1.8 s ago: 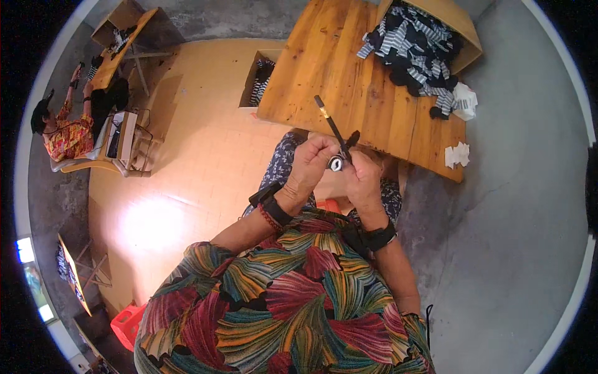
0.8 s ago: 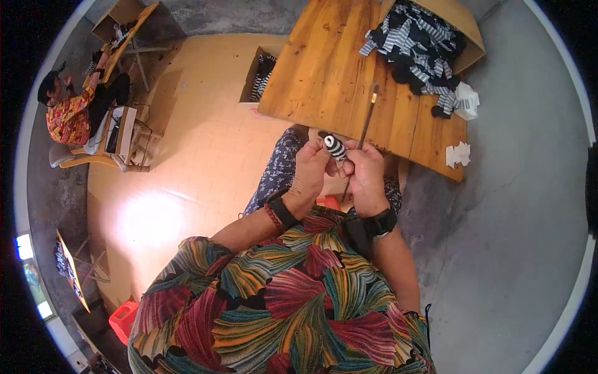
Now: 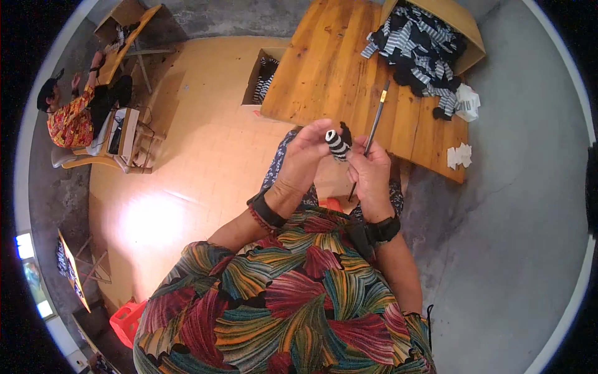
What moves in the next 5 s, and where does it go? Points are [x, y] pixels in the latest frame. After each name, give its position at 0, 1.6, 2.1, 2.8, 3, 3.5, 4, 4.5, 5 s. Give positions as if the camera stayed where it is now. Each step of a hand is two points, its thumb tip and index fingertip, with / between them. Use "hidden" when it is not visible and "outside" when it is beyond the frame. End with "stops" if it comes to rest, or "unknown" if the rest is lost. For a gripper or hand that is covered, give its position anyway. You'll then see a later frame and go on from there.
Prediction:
black and white striped knit doll arm: [339, 143] [315, 113] [321, 122] [315, 116] [316, 116] [328, 118] [331, 125] [325, 115] [326, 111]
dark chopstick with gold band: [369, 141] [334, 146] [338, 147] [343, 148] [345, 154] hidden hidden hidden hidden
left hand: [329, 146]/[333, 125] [338, 114]/[339, 129] [318, 101]/[329, 96] [312, 87]/[311, 83] [310, 86]/[309, 78] [330, 88]/[327, 71] [335, 98]/[341, 94] [345, 104]/[333, 99] [341, 107]/[337, 108]
right hand: [350, 153]/[355, 142] [344, 159]/[340, 170] [340, 148]/[338, 157] [351, 160]/[353, 167] [356, 169]/[356, 177] [352, 157]/[346, 170] [350, 151]/[347, 161] [349, 161]/[351, 172] [348, 153]/[344, 166]

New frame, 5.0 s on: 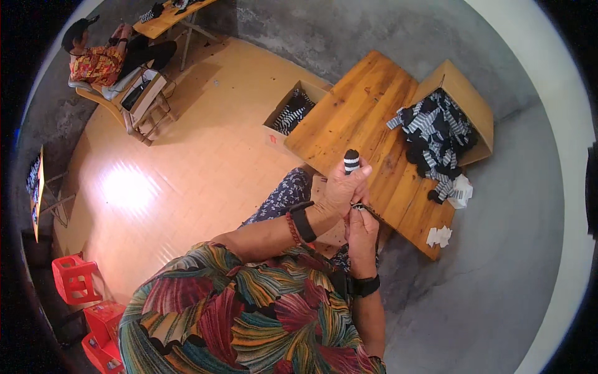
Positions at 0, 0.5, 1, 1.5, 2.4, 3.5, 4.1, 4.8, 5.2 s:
black and white striped knit doll arm: [352, 167] [351, 173] [352, 167] [352, 176] [360, 199] [369, 169] [360, 167] [373, 161] [371, 185]
left hand: [366, 169]/[362, 168] [358, 150]/[361, 150] [369, 174]/[360, 171] [361, 150]/[364, 145] [381, 184]/[392, 163] [379, 173]/[380, 178] [374, 172]/[372, 168] [385, 164]/[388, 163] [379, 157]/[387, 161]
right hand: [355, 208]/[346, 218] [358, 216]/[352, 225] [353, 206]/[345, 213] [358, 219]/[353, 227] [371, 224]/[366, 231] [366, 211]/[360, 221] [366, 209]/[363, 219] [374, 207]/[368, 216] [375, 223]/[372, 230]

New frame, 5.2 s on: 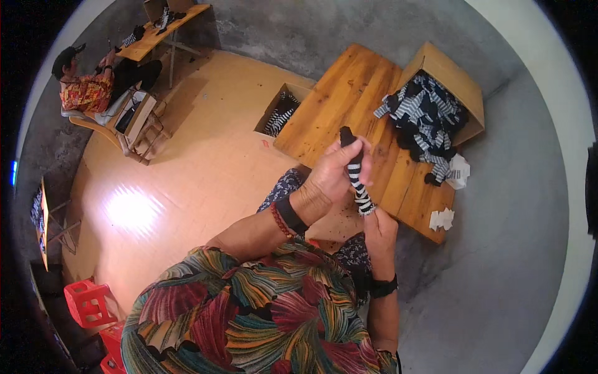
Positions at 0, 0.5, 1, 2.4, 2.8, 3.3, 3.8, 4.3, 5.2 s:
black and white striped knit doll arm: [355, 172] [361, 167] [363, 177] [351, 180] [359, 181] [360, 184] [360, 178] [353, 187] [363, 188]
left hand: [359, 143]/[368, 146] [373, 165]/[377, 161] [362, 155]/[369, 156] [344, 135]/[356, 149] [346, 142]/[365, 156] [351, 154]/[361, 147] [349, 141]/[357, 145] [344, 144]/[359, 161] [369, 156]/[375, 156]
right hand: [368, 211]/[367, 218] [360, 204]/[353, 210] [361, 205]/[353, 212] [361, 217]/[353, 225] [359, 215]/[348, 222] [366, 219]/[357, 227] [364, 223]/[356, 233] [360, 219]/[352, 231] [364, 221]/[354, 233]

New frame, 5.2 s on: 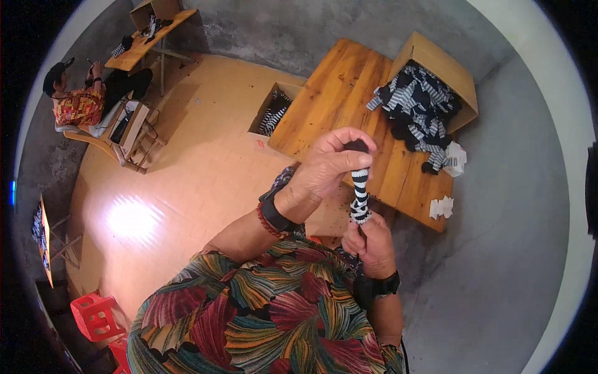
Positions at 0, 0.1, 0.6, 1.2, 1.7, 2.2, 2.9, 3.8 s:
black and white striped knit doll arm: [360, 180] [360, 177] [345, 174] [353, 173] [358, 167] [362, 169] [357, 175] [359, 186]
left hand: [364, 148]/[371, 147] [363, 149]/[369, 158] [341, 133]/[350, 146] [341, 140]/[357, 154] [341, 146]/[349, 145] [343, 143]/[351, 140] [346, 143]/[350, 144] [357, 141]/[367, 154]
right hand: [364, 213]/[354, 226] [360, 212]/[349, 225] [361, 219]/[355, 232] [359, 207]/[349, 219] [369, 210]/[360, 223] [376, 214]/[367, 228] [367, 215]/[358, 227] [363, 216]/[351, 226]

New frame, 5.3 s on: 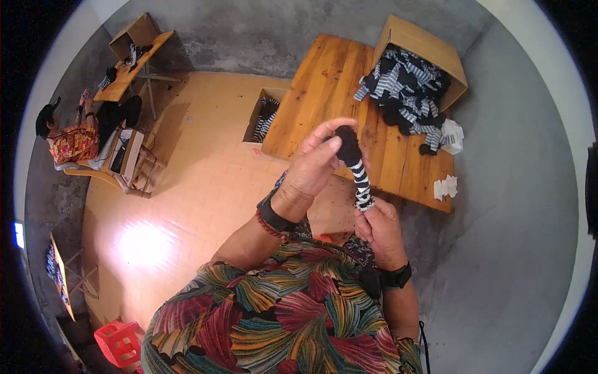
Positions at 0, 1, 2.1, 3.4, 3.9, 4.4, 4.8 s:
black and white striped knit doll arm: [357, 167] [361, 180] [358, 186] [359, 182] [355, 179] [356, 178] [360, 173]
left hand: [336, 135]/[348, 125] [353, 162]/[351, 174] [346, 150]/[349, 153] [354, 159]/[364, 167] [337, 145]/[354, 157] [349, 157]/[357, 157] [359, 163]/[368, 162]
right hand: [367, 202]/[360, 214] [376, 207]/[371, 217] [379, 212]/[378, 220] [361, 214]/[359, 227] [365, 212]/[362, 227] [367, 208]/[360, 215] [361, 200]/[352, 216]

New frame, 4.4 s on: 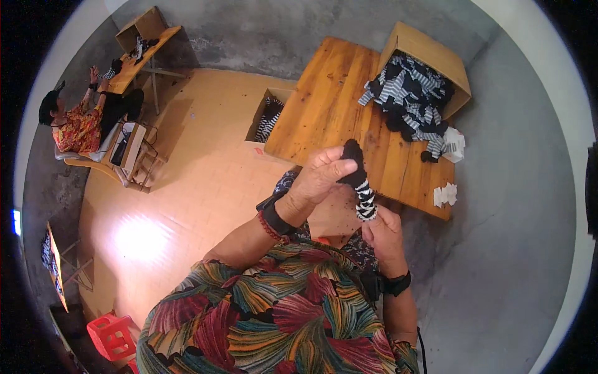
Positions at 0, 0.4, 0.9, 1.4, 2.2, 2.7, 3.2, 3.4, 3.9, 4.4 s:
black and white striped knit doll arm: [360, 180] [363, 176] [360, 177] [356, 175] [366, 186] [355, 168] [363, 176] [364, 175] [357, 174] [354, 179]
dark chopstick with gold band: hidden hidden hidden [350, 219] [350, 219] [351, 220] [368, 231] [368, 231] [348, 228] hidden
left hand: [354, 159]/[360, 161] [363, 166]/[371, 166] [360, 145]/[361, 156] [357, 141]/[363, 165] [363, 144]/[371, 160] [350, 132]/[356, 148] [349, 135]/[358, 135] [357, 145]/[359, 153] [356, 145]/[351, 159] [349, 136]/[363, 146]
right hand: [368, 211]/[361, 218] [363, 203]/[353, 218] [369, 206]/[362, 214] [353, 205]/[345, 214] [359, 208]/[355, 222] [351, 208]/[347, 218] [369, 217]/[361, 228] [367, 219]/[359, 230] [351, 215]/[344, 226] [366, 215]/[359, 226]

